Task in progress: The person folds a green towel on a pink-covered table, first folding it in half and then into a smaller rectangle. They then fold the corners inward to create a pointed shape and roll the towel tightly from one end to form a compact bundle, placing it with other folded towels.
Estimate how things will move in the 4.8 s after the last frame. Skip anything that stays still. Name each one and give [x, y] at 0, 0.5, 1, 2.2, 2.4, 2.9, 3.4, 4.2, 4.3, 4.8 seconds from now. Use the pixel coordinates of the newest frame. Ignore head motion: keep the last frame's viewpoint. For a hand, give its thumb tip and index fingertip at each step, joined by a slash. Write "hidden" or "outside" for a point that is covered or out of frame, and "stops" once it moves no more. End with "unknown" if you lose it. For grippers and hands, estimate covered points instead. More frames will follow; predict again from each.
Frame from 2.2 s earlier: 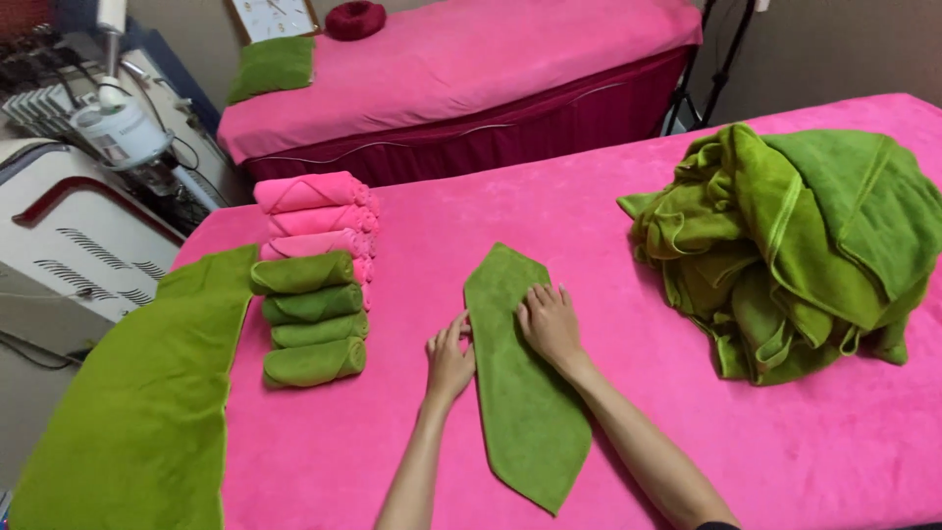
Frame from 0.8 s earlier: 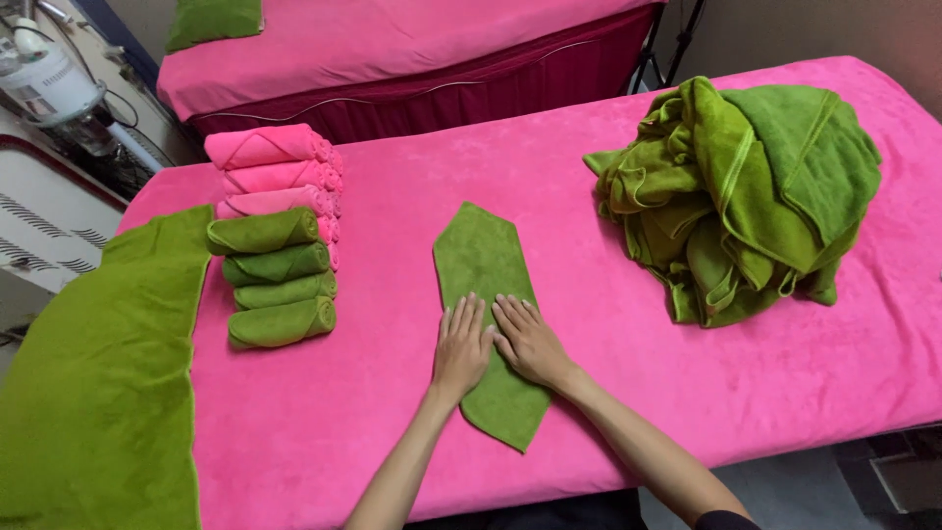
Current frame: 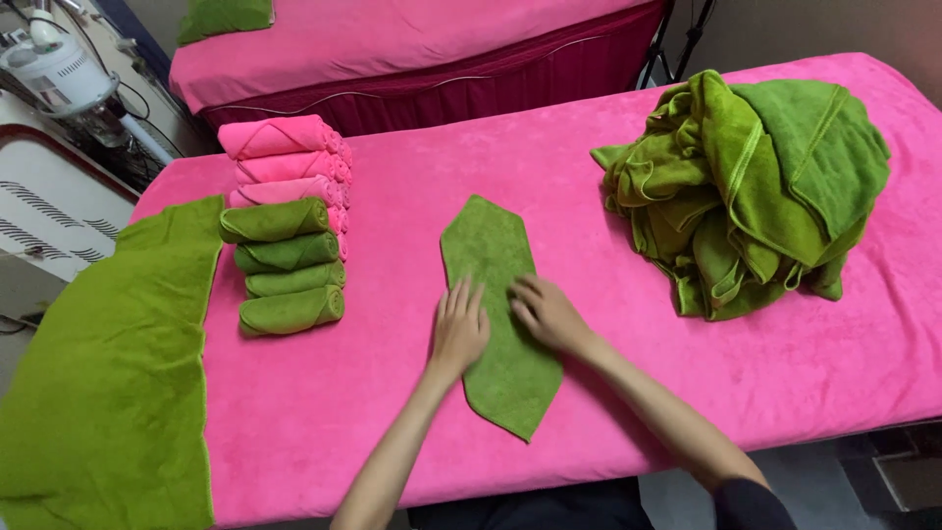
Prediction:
left hand: [483, 312]/[481, 288] [479, 222]/[472, 208] [479, 193]/[474, 184] [481, 239]/[468, 221] [488, 261]/[479, 241] [496, 368]/[493, 336] [486, 429]/[495, 388] [513, 410]/[509, 396] [510, 409]/[510, 405] [530, 421]/[522, 402]
right hand: [511, 304]/[509, 284] [494, 233]/[497, 217] [492, 234]/[494, 218] [482, 236]/[486, 216] [489, 255]/[491, 234] [528, 367]/[519, 331] [555, 409]/[528, 377] [541, 403]/[532, 378] [542, 401]/[540, 389] [537, 415]/[528, 399]

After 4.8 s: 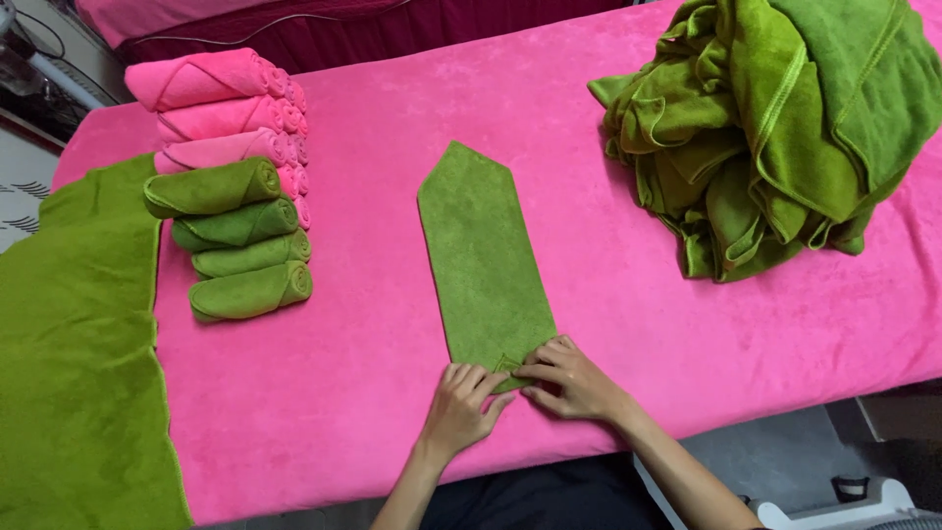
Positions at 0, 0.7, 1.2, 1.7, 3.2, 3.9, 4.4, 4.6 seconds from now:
green towel: [483, 271] [482, 268] [483, 268] [482, 264] [478, 250] stops
left hand: [516, 397]/[507, 377] [499, 383]/[498, 375] [500, 376]/[496, 364] [496, 370]/[499, 357] [496, 332]/[490, 342] [485, 342]/[490, 322] [485, 320]/[493, 311] [482, 326]/[486, 315]
right hand: [523, 390]/[514, 373] [519, 378]/[522, 369] [524, 379]/[516, 369] [522, 369]/[513, 354] [522, 328]/[515, 331] [525, 331]/[503, 318] [510, 314]/[504, 314] [518, 323]/[504, 314]

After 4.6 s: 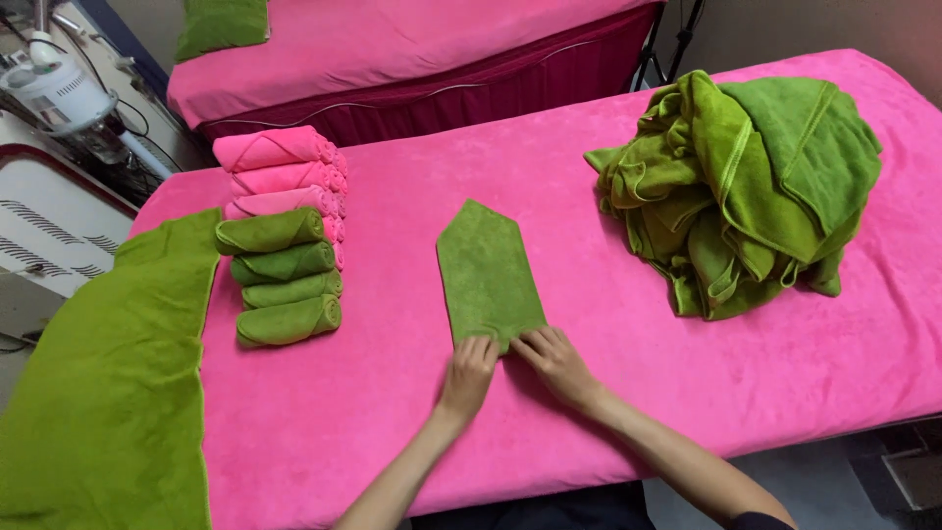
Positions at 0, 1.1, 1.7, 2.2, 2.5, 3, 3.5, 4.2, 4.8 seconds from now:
green towel: [489, 281] [486, 275] [485, 273] [485, 275] [483, 269] [481, 265] [481, 262] stops
left hand: [492, 352]/[496, 343] [492, 327]/[493, 326] [488, 327]/[490, 321] [493, 340]/[488, 318] [485, 325]/[485, 316] [480, 307]/[481, 306] [483, 310]/[479, 300] [477, 309]/[478, 293] [472, 283]/[476, 281]
right hand: [524, 347]/[512, 340] [513, 320]/[507, 317] [510, 318]/[507, 319] [516, 326]/[502, 315] [505, 318]/[504, 308] [500, 303]/[497, 298] [497, 295]/[500, 292] [507, 303]/[503, 285] [498, 275]/[498, 272]

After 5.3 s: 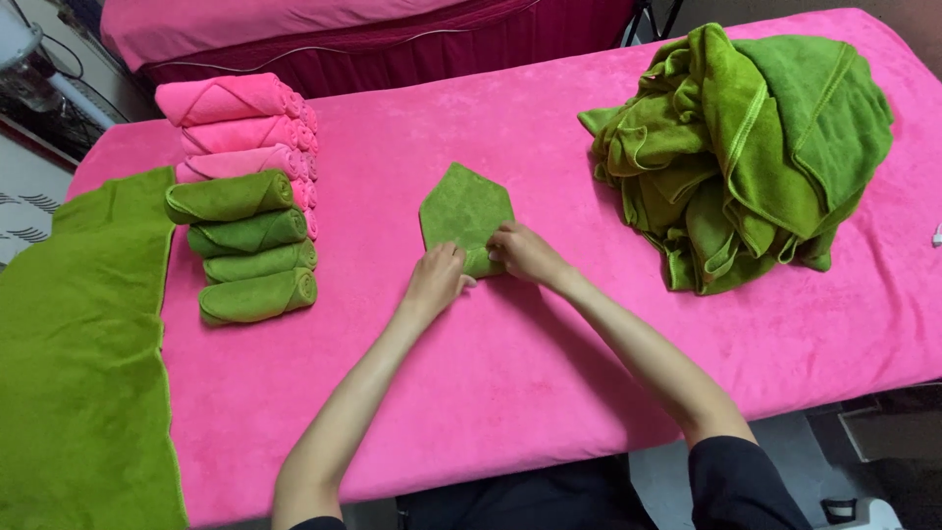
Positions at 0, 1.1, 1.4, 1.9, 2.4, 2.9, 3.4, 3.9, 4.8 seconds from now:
green towel: [468, 231] [466, 225] [466, 224] [464, 220] [462, 211] [457, 212] [455, 208] [460, 206] [457, 194]
left hand: [472, 286]/[460, 260] [463, 251]/[466, 235] [471, 266]/[466, 238] [465, 251]/[462, 229] [455, 212]/[457, 218] [451, 249]/[435, 214] [447, 231]/[430, 210] [438, 210]/[430, 203] [419, 185]/[417, 200]
right hand: [488, 254]/[489, 250] [485, 251]/[488, 239] [489, 253]/[481, 239] [477, 256]/[472, 224] [460, 229]/[474, 217] [457, 216]/[475, 214] [455, 210]/[460, 204] [441, 207]/[459, 202] [432, 183]/[441, 187]

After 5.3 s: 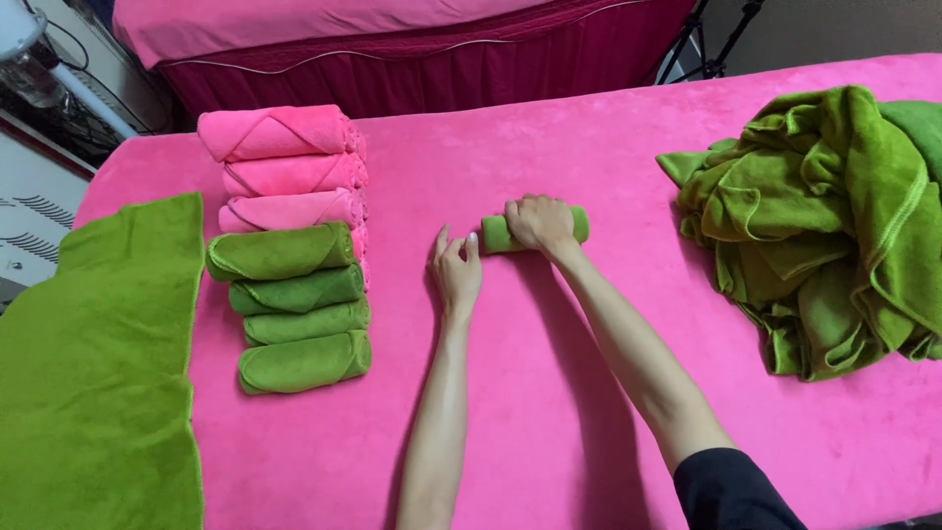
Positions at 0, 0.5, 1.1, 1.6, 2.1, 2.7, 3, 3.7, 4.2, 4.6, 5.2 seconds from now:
green towel: [534, 230] [531, 221] [544, 248] [565, 310] [590, 362] [555, 377] [538, 381] [538, 378] [535, 387] [539, 380] [542, 381]
left hand: [472, 236]/[472, 246] [471, 235]/[469, 239] [533, 275]/[505, 211] [576, 312]/[556, 281] [589, 348]/[608, 346] [564, 390]/[551, 353] [533, 345]/[537, 348] [531, 377]/[533, 376] [529, 384]/[533, 387] [537, 369]/[531, 356] [539, 355]/[533, 350]
right hand: [509, 204]/[518, 214] [504, 192]/[517, 196] [528, 218]/[536, 231] [617, 305]/[637, 268] [640, 307]/[598, 285] [562, 380]/[560, 353] [547, 392]/[546, 368] [538, 380]/[541, 349] [552, 389]/[543, 375] [551, 373]/[548, 364] [562, 361]/[561, 349]

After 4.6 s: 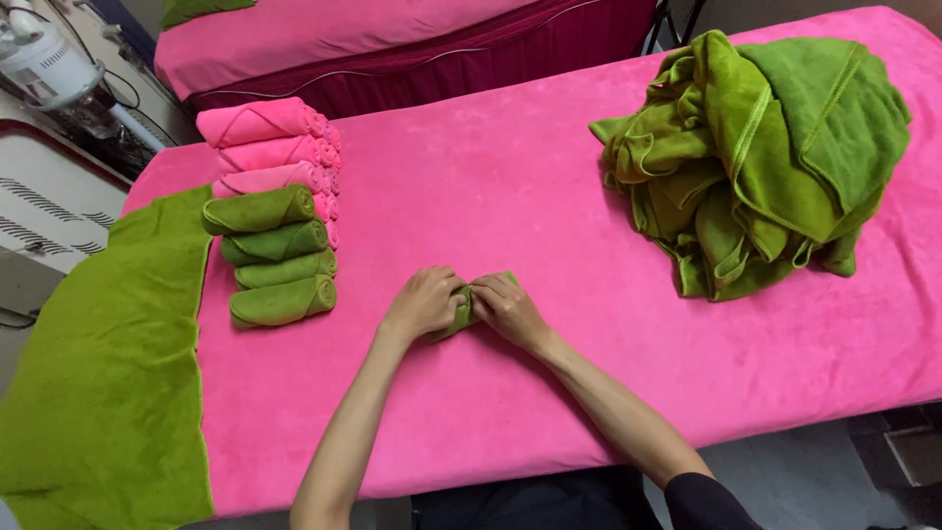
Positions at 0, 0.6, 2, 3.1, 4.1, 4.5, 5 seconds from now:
left hand: [465, 298]/[462, 290] [470, 289]/[467, 286] [479, 292]/[472, 291] [473, 328]/[451, 307] [485, 310]/[470, 303] [481, 312]/[475, 309] [479, 322]/[473, 291]
right hand: [472, 297]/[468, 289] [479, 285]/[478, 276] [506, 269]/[506, 236] [473, 312]/[469, 303] [495, 280]/[482, 268] [507, 280]/[490, 254] [503, 271]/[493, 241]

